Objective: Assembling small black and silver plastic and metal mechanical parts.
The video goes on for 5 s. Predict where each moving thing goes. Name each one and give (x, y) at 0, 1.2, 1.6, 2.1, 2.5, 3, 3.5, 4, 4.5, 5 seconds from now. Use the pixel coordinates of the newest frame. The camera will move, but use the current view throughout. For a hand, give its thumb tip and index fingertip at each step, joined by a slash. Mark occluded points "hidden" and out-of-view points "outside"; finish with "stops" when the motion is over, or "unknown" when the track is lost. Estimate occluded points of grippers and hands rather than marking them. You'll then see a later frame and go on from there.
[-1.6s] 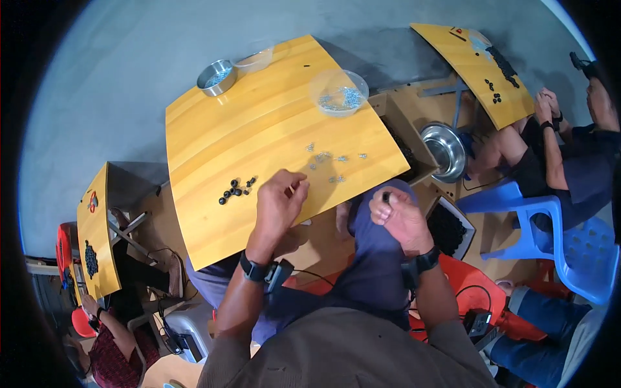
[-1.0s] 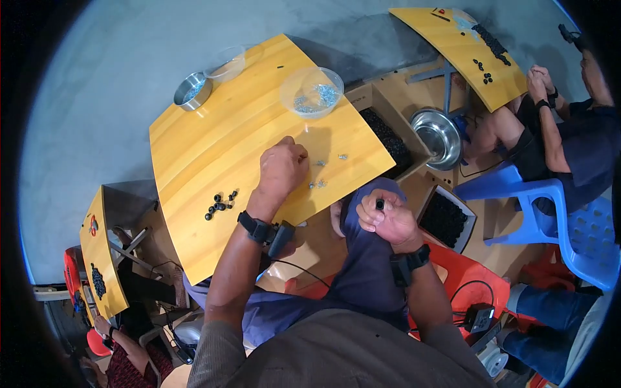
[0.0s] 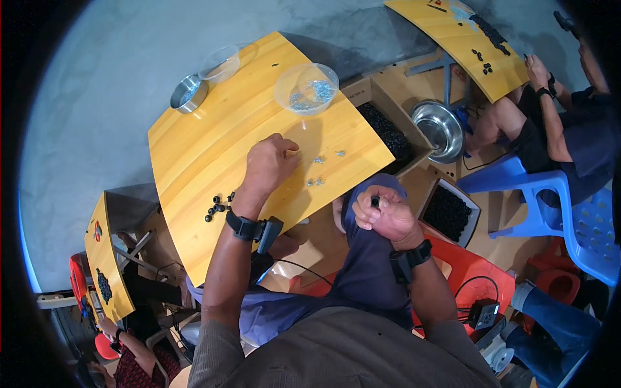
black plastic housing: (375, 201) (326, 226) (322, 231) (325, 229) (353, 218) (352, 219) (348, 221) (343, 223) (301, 258) (297, 280)
small black cap: (230, 205) (230, 205) (230, 205) (230, 205) (230, 205) (230, 205) (230, 205) (232, 208) (275, 264) (283, 285)
small silver spring: hidden (319, 225) (322, 226) (325, 228) (353, 217) (352, 218) (347, 220) (343, 222) (300, 258) (297, 280)
left hand: (292, 158)/(292, 151) (317, 231)/(317, 226) (314, 243)/(316, 239) (248, 225)/(246, 221) (222, 213)/(218, 201) (228, 219)/(226, 211) (227, 223)/(220, 214) (233, 216)/(229, 209) (276, 271)/(276, 260) (284, 289)/(286, 281)
right hand: (385, 203)/(368, 209) (336, 227)/(319, 223) (327, 231)/(310, 232) (333, 232)/(320, 234) (363, 218)/(352, 227) (360, 219)/(350, 228) unknown

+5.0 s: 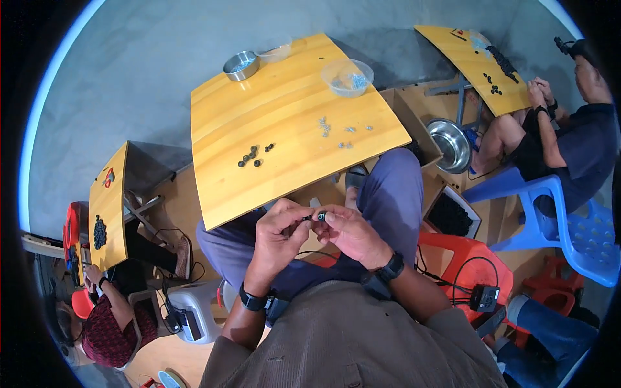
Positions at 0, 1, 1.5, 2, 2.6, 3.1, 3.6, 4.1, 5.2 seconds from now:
small black cap: (308, 218) (316, 221) (320, 223) (322, 226) hidden hidden hidden hidden hidden
left hand: (306, 226)/(311, 214) (317, 229)/(315, 219) (321, 231)/(319, 221) (323, 235)/(320, 223) (322, 232)/(320, 222) (320, 234)/(320, 225) (322, 233)/(320, 223) (327, 217)/(320, 230) (335, 218)/(335, 217)
right hand: (329, 217)/(313, 216) (339, 219)/(321, 219) (336, 221)/(317, 221) (337, 224)/(319, 225) (329, 223)/(313, 226) (327, 226)/(314, 227) (329, 224)/(323, 235) (321, 232)/(317, 237) (333, 222)/(323, 224)

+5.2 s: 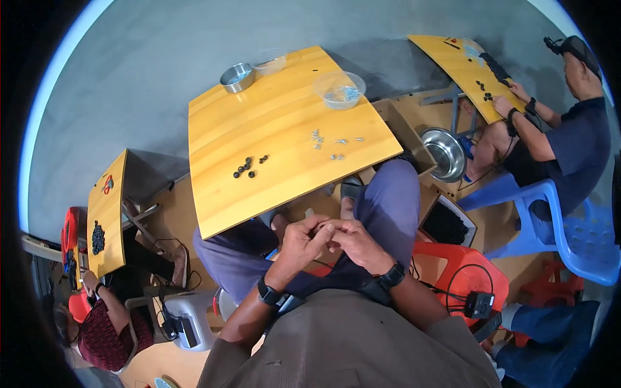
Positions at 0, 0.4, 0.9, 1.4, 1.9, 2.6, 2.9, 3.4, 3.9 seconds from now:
black plastic housing: (251, 174) (251, 174) (251, 174) (250, 175) (268, 197) (306, 210) (337, 195) (402, 178) (400, 178)
left hand: (326, 227)/(327, 227) (313, 230)/(312, 229) (292, 224)/(294, 225) (252, 183)/(249, 173) (268, 206)/(268, 198) (298, 213)/(296, 202) (263, 170)/(257, 163) (309, 157)/(306, 151) (308, 153)/(306, 151)
right hand: (324, 231)/(315, 234) (382, 184)/(370, 184) (411, 130)/(410, 130) (417, 164)/(403, 154) (317, 217)/(305, 216) (316, 210)/(306, 218) (345, 198)/(333, 202) (407, 181)/(397, 186) (405, 183)/(395, 188)

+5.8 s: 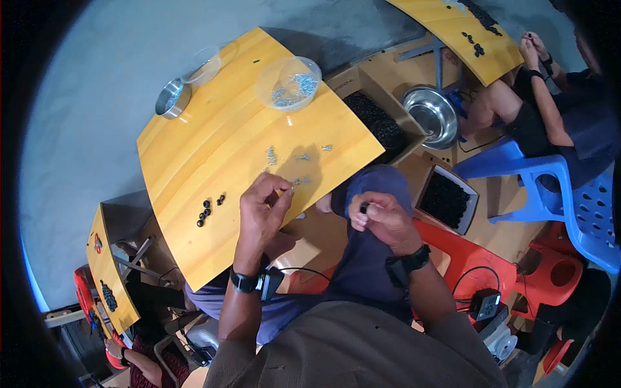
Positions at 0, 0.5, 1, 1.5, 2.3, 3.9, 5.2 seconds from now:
black plastic housing: (364, 208) (322, 228) (311, 245) (306, 254) (313, 246) (299, 275) (294, 275)
small black cap: (222, 197) (222, 197) (222, 197) (222, 197) (221, 199) (280, 278) (288, 281)
small silver spring: (292, 188) (316, 234) hidden hidden (313, 246) (299, 275) hidden
left hand: (288, 194)/(287, 191) (307, 238)/(309, 238) (303, 254)/(302, 250) (299, 260)/(300, 256) (228, 203)/(223, 199) (284, 282)/(281, 273) (292, 285)/(287, 275)
right hand: (374, 211)/(357, 212) (327, 231)/(315, 226) (313, 247)/(301, 243) (310, 254)/(295, 256) (322, 247)/(308, 254) (307, 272)/(289, 276) (301, 273)/(285, 278)

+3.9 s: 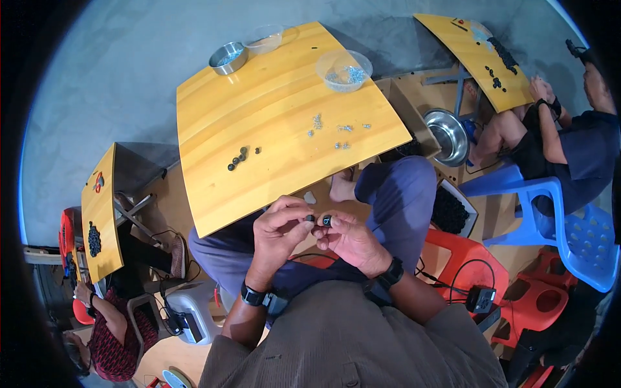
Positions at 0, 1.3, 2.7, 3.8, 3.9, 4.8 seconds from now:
left hand: (310, 227)/(311, 216) (318, 230)/(317, 218) (323, 218)/(322, 216) (339, 211)/(336, 218) (341, 209)/(338, 211) (261, 157)/(257, 157)
right hand: (335, 219)/(317, 222) (330, 219)/(312, 224) (325, 223)/(320, 231) (328, 225)/(326, 231) (343, 209)/(337, 213) (421, 145)/(423, 141)

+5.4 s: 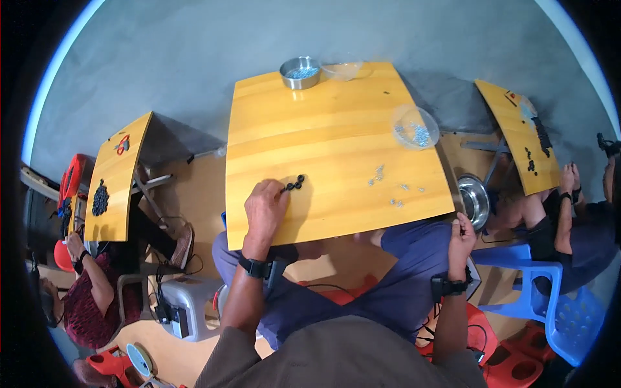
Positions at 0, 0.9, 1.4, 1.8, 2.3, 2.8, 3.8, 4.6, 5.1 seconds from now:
black plastic housing: (282, 191) (357, 237) (372, 251) (380, 254) (377, 261) (380, 263) (451, 238) (423, 235) (405, 248)
small black cap: (330, 203) (357, 239) (374, 253) (382, 257) (370, 257) hidden hidden (362, 194) (362, 194)
small silver spring: hidden hidden hidden hidden hidden hidden hidden (410, 221) (406, 248)
left hand: (282, 196)/(279, 192) (353, 245)/(353, 237) (364, 257)/(366, 250) (372, 264)/(374, 255) (364, 266)/(363, 256) (374, 271)/(374, 265) (386, 189)/(384, 181) (405, 223)/(406, 217) (394, 251)/(403, 248)
right hand: (455, 223)/(456, 217) (364, 241)/(354, 246) (375, 250)/(367, 254) (382, 253)/(371, 255) (381, 261)/(369, 260) (380, 262)/(367, 260) (454, 241)/(440, 242) (424, 242)/(415, 232) (404, 251)/(393, 243)

